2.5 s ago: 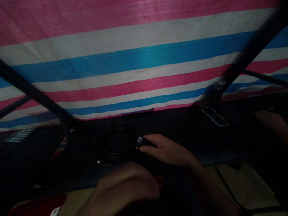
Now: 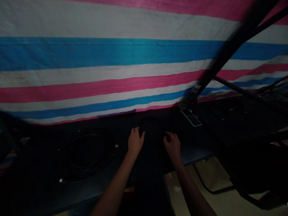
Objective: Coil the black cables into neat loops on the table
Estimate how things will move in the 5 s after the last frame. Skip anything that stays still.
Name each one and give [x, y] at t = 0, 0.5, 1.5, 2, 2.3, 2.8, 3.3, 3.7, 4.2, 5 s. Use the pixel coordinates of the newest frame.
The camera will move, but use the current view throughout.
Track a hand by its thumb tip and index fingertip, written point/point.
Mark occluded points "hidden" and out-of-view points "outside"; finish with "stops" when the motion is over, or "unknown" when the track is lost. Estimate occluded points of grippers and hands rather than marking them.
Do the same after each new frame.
black HDMI cable: [152, 130] [153, 129] [140, 143] stops
left hand: [143, 131]/[140, 128] [144, 134]/[141, 130] [100, 162]/[105, 158] [64, 165]/[63, 161] [72, 161]/[69, 164] [72, 157]/[65, 163] [64, 150]/[66, 155] [72, 162]/[69, 163] [66, 165]/[68, 162] [66, 158]/[68, 159]
right hand: [165, 136]/[164, 133] [164, 131]/[163, 128] [157, 135]/[158, 130] [161, 135]/[164, 128] [159, 143]/[162, 135] [158, 143]/[159, 139] [158, 143]/[158, 141] [159, 143]/[158, 141] [162, 143]/[161, 141] [159, 149]/[158, 146]

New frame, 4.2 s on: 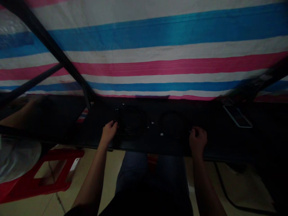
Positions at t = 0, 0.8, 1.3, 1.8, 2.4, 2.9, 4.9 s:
black HDMI cable: hidden [131, 120] [130, 121] [133, 119] [136, 122] [133, 124] [118, 104]
left hand: [117, 122]/[117, 121] [118, 116]/[119, 118] [116, 117]/[118, 120] [119, 119]/[119, 120] [125, 112]/[128, 118] [98, 120]/[98, 136] [92, 105]/[100, 117]
right hand: [193, 129]/[192, 128] [190, 133]/[189, 130] [144, 119]/[140, 123] [150, 115]/[148, 119] [156, 118]/[151, 122] [173, 114]/[168, 120] unknown

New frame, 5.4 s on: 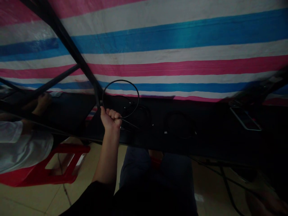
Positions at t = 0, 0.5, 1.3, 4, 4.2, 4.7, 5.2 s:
black HDMI cable: [122, 104] [108, 100] [127, 108] [105, 103] [108, 100] [127, 105] [163, 150]
left hand: [100, 106]/[105, 116] [82, 107]/[94, 117] [99, 109]/[107, 121] [83, 104]/[90, 113] [86, 102]/[94, 112] [104, 102]/[109, 115] [156, 124]/[156, 136]

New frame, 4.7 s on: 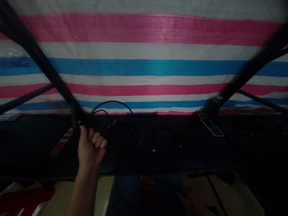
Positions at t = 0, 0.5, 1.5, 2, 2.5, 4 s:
black HDMI cable: [112, 125] [154, 174] [132, 169] [135, 189] [144, 174] [151, 189]
left hand: [85, 126]/[90, 141] [144, 146]/[145, 158] [71, 157]/[75, 168] unknown
right hand: [178, 190]/[176, 187] [146, 156]/[145, 150] [195, 154]/[191, 154] [180, 140]/[175, 144] [156, 166]/[149, 168] [173, 201]/[179, 212]

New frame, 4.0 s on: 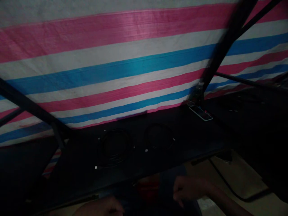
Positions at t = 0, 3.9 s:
black HDMI cable: [151, 195] [145, 188]
right hand: [174, 201]/[182, 212] [149, 192]/[149, 196]

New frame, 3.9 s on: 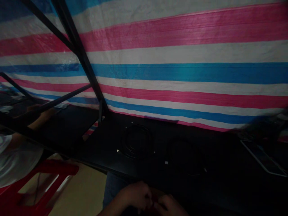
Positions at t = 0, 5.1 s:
black HDMI cable: [154, 196] [150, 152]
right hand: [158, 204]/[155, 207] [158, 187]/[153, 201]

